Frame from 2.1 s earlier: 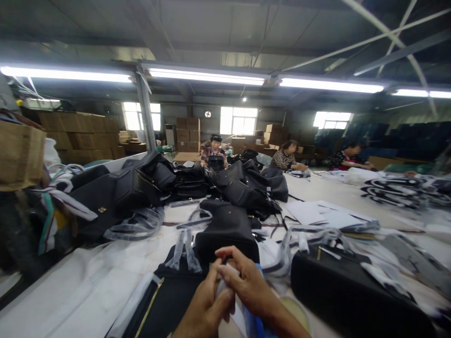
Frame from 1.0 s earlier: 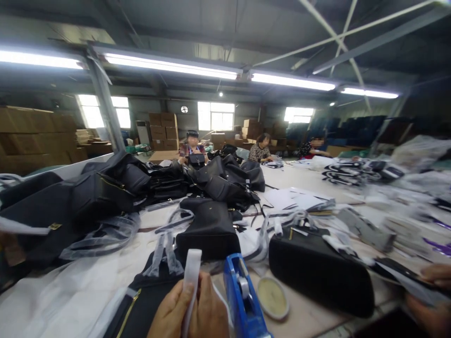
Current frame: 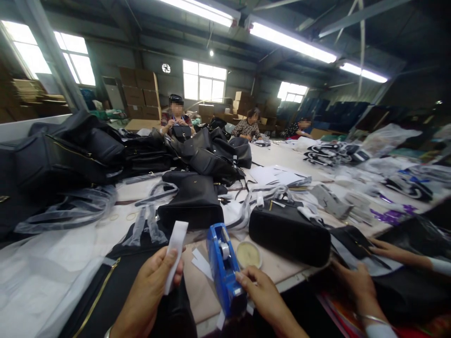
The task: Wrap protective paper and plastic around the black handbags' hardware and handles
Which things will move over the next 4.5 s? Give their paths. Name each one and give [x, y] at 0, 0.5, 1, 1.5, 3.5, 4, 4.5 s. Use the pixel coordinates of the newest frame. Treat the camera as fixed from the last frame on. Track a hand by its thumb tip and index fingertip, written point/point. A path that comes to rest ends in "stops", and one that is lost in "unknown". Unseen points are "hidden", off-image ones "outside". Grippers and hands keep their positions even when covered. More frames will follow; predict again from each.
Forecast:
right hand: [238, 273]/[242, 286] [248, 294]/[252, 312] [243, 306]/[246, 318] [198, 267]/[194, 278] unknown

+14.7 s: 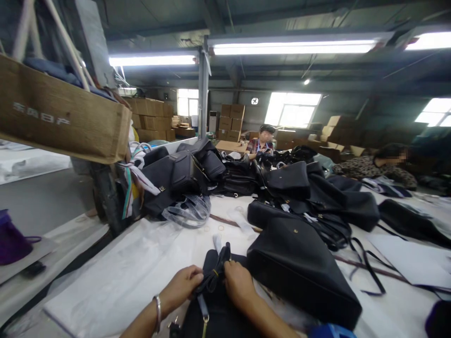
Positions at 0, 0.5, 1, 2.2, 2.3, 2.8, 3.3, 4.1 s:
black backpack with gold zipper and bundled straps: [220, 305] [222, 293] [224, 288] [216, 286] [216, 285] [219, 284] [221, 271] [223, 274]
yellow rubber band: [215, 272] [225, 270] [231, 255] [221, 257] [221, 257] [226, 251] hidden hidden
left hand: [205, 276]/[205, 277] [217, 267]/[220, 268] [226, 262]/[234, 259] [213, 258]/[215, 262] [213, 256]/[215, 261] [221, 259]/[218, 258] unknown
right hand: [230, 279]/[224, 271] [225, 267]/[222, 273] [231, 265]/[227, 277] [218, 263]/[216, 266] [220, 263]/[218, 266] [223, 252]/[222, 262] [228, 253]/[228, 259] [233, 241]/[239, 228]

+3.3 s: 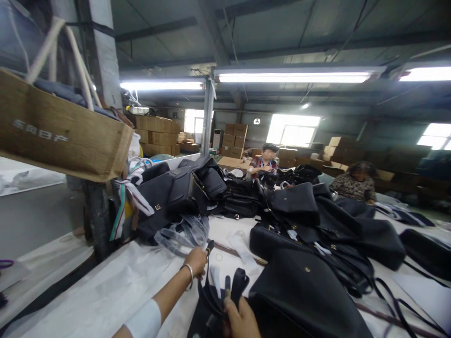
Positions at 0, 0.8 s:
right hand: [224, 299]/[224, 307] [231, 282]/[239, 263]

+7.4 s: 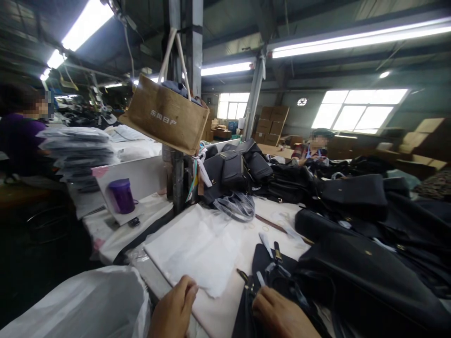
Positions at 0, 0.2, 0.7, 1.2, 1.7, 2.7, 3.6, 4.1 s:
black backpack with gold zipper and bundled straps: [273, 302] [274, 303] [273, 288] stops
translucent plastic handle sleeve: [227, 252] [227, 252] [227, 252] [233, 249] [230, 289] [221, 328] outside outside
left hand: [194, 289]/[197, 297] [197, 279]/[201, 269] [197, 287]/[204, 274] [199, 288]/[203, 276] [225, 277]/[228, 293] outside/[198, 336] outside outside
right hand: [264, 310]/[257, 315] [267, 313]/[257, 315] [242, 254]/[244, 251] [236, 244]/[241, 247] [222, 297]/[231, 262] outside outside outside

